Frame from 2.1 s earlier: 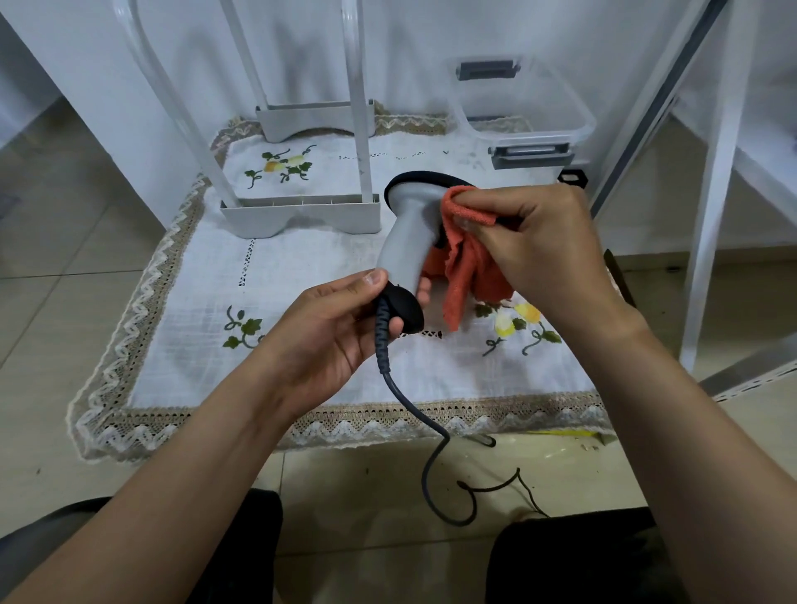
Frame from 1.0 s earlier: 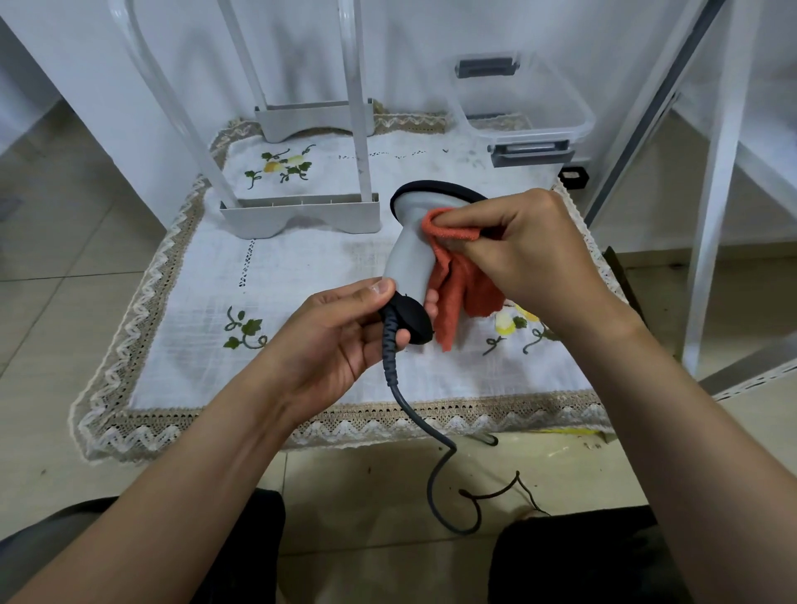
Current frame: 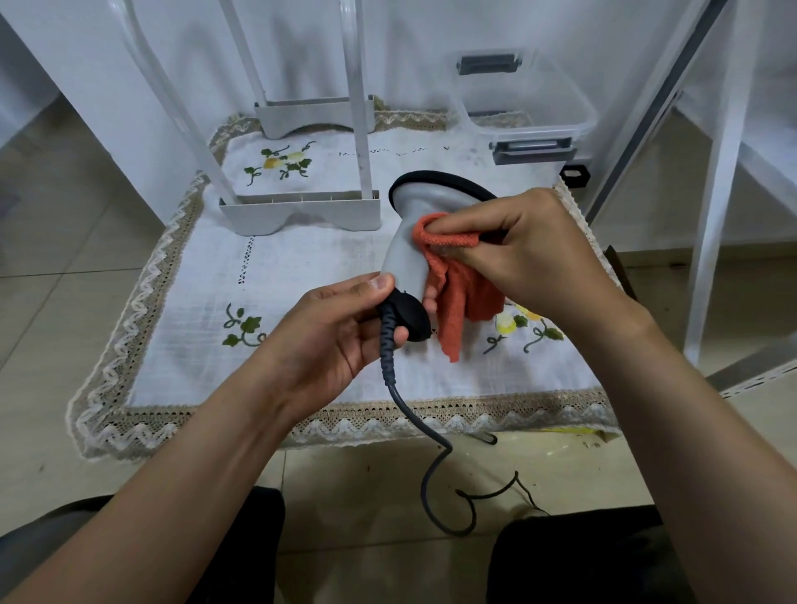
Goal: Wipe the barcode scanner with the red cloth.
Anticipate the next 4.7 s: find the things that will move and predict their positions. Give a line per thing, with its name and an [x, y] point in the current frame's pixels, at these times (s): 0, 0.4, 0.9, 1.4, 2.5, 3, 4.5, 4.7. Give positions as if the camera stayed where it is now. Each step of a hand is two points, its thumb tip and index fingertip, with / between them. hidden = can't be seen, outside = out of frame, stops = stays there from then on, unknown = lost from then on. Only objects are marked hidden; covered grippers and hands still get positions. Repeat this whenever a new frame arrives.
gray and black corded barcode scanner: [410, 238] [414, 234] [408, 235] [403, 230] [410, 232] [427, 241] [394, 212] [385, 204]
red cloth: [457, 281] [458, 270] [455, 281] [452, 285] [448, 303] [462, 256] [482, 288] [472, 282]
left hand: [388, 282]/[417, 287] [391, 273]/[413, 284] [389, 278]/[412, 285] [390, 278]/[405, 289] [389, 278]/[407, 288] [404, 289]/[423, 297] [381, 263]/[394, 264] [367, 265]/[397, 261]
right hand: [437, 234]/[429, 215] [437, 234]/[431, 217] [435, 240]/[427, 224] [430, 247]/[423, 227] [422, 267]/[411, 252] [466, 213]/[439, 203] [476, 231]/[460, 231] [476, 229]/[459, 226]

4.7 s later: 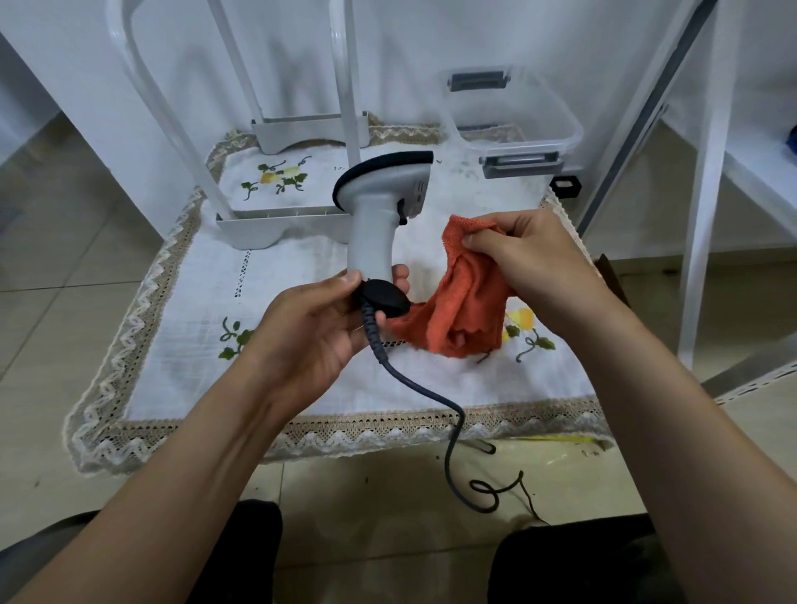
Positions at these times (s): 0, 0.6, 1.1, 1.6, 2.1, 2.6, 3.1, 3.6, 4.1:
gray and black corded barcode scanner: [376, 219] [420, 218] [435, 224] [438, 225] [421, 220] [414, 231] [412, 241] [410, 242] [405, 237]
red cloth: [463, 294] [449, 286] [452, 282] [452, 285] [447, 286] [449, 269] [446, 288] [444, 294] [439, 291]
left hand: [359, 279]/[389, 274] [379, 291]/[421, 281] [398, 298]/[442, 288] [424, 301]/[429, 301] [408, 307]/[421, 309] [411, 320]/[420, 323] [414, 324]/[419, 329] [412, 323]/[420, 329] [404, 314]/[415, 319]
right hand: [466, 241]/[450, 239] [457, 206]/[441, 213] [456, 207]/[422, 229] [452, 206]/[432, 219] [440, 209]/[427, 237] [462, 222]/[429, 201] [454, 233]/[421, 220] [444, 242]/[414, 240] [439, 247]/[405, 235]

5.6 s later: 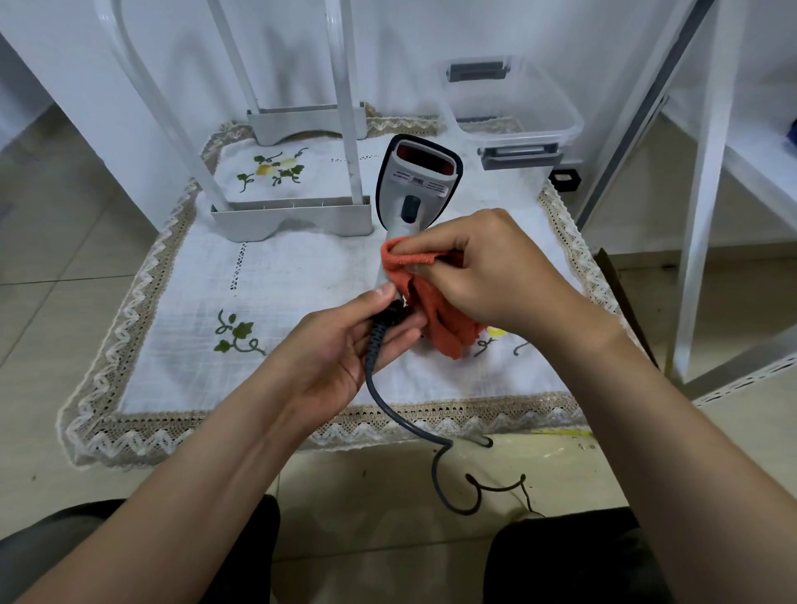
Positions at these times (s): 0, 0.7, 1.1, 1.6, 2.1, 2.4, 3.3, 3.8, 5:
red cloth: [437, 305] [436, 327] [435, 326] [452, 267] [453, 280] [455, 274] [455, 268] [450, 279] [446, 294]
left hand: [392, 291]/[409, 297] [395, 299]/[409, 303] [393, 295]/[406, 300] [400, 292]/[426, 315] [408, 296]/[429, 319] [404, 294]/[429, 316] [396, 289]/[430, 310] [400, 290]/[432, 314] [402, 290]/[426, 311]
right hand: [422, 260]/[391, 250] [418, 278]/[381, 276] [409, 277]/[378, 276] [453, 216]/[431, 193] [447, 222]/[430, 204] [444, 219]/[429, 198] [449, 216]/[436, 195] [436, 234]/[422, 216] [433, 240]/[416, 223]

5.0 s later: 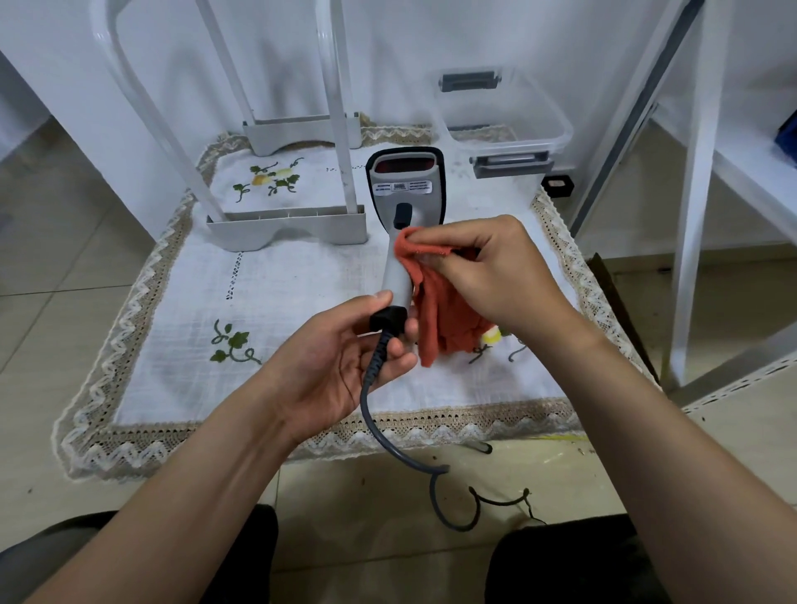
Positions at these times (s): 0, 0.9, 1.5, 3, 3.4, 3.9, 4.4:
gray and black corded barcode scanner: [400, 232] [396, 240] [392, 238] [404, 259] [399, 254] [387, 249] [392, 227]
red cloth: [440, 301] [438, 320] [436, 323] [436, 303] [426, 321] [428, 339] [448, 278]
left hand: [395, 299]/[420, 319] [391, 294]/[415, 314] [386, 285]/[409, 309] [414, 323]/[414, 343] [403, 319]/[402, 338] [387, 311]/[389, 318] [384, 291]/[395, 300]
right hand: [426, 249]/[409, 232] [412, 272]/[394, 261] [404, 281]/[388, 268] [439, 252]/[404, 252] [408, 281]/[379, 270] [408, 290]/[357, 284] [448, 226]/[415, 206]

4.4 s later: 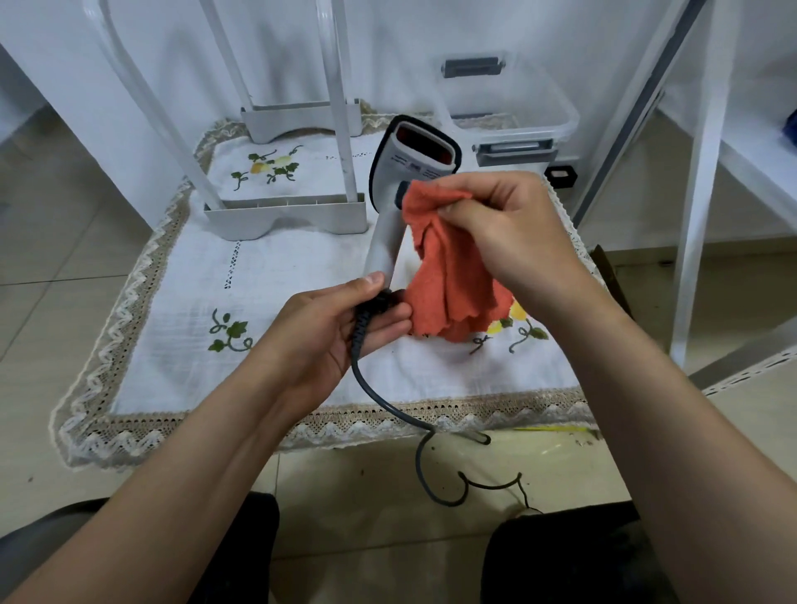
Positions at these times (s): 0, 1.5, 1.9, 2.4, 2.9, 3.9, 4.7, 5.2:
gray and black corded barcode scanner: [392, 215] [430, 196] [449, 190] [438, 202] [409, 202] [423, 210] [417, 215] [420, 217]
red cloth: [450, 268] [449, 258] [453, 255] [449, 265] [467, 253] [457, 271] [459, 288] [459, 280]
left hand: [385, 280]/[396, 290] [386, 264]/[415, 287] [396, 280]/[409, 273] [397, 284]/[404, 283] [376, 283]/[384, 282] [389, 291]/[381, 282] stops
right hand: [450, 214]/[417, 194] [468, 210]/[451, 201] [479, 214]/[463, 199] [473, 218]/[465, 206] [500, 188]/[495, 183] [447, 209]/[431, 193] [443, 219]/[432, 199] [445, 218]/[433, 199]

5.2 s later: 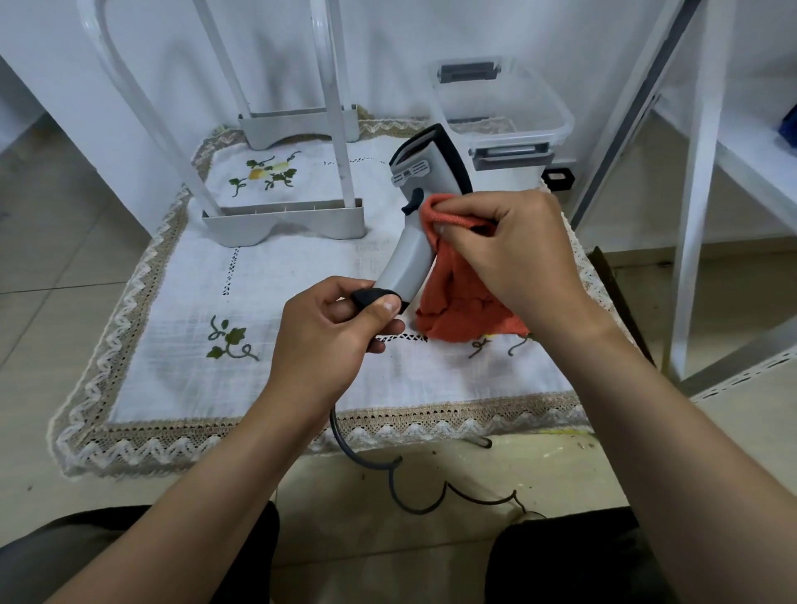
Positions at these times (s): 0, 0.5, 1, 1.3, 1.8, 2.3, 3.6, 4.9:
red cloth: [457, 284] [454, 296] [453, 300] [451, 300] [448, 306] [448, 292] [439, 302] [473, 277]
right hand: [442, 223]/[430, 204] [428, 237]/[418, 220] [425, 247]/[414, 231] [425, 244]/[414, 229] [418, 255]/[405, 238] [427, 238]/[415, 217] [413, 258]/[398, 246] [456, 212]/[446, 194]

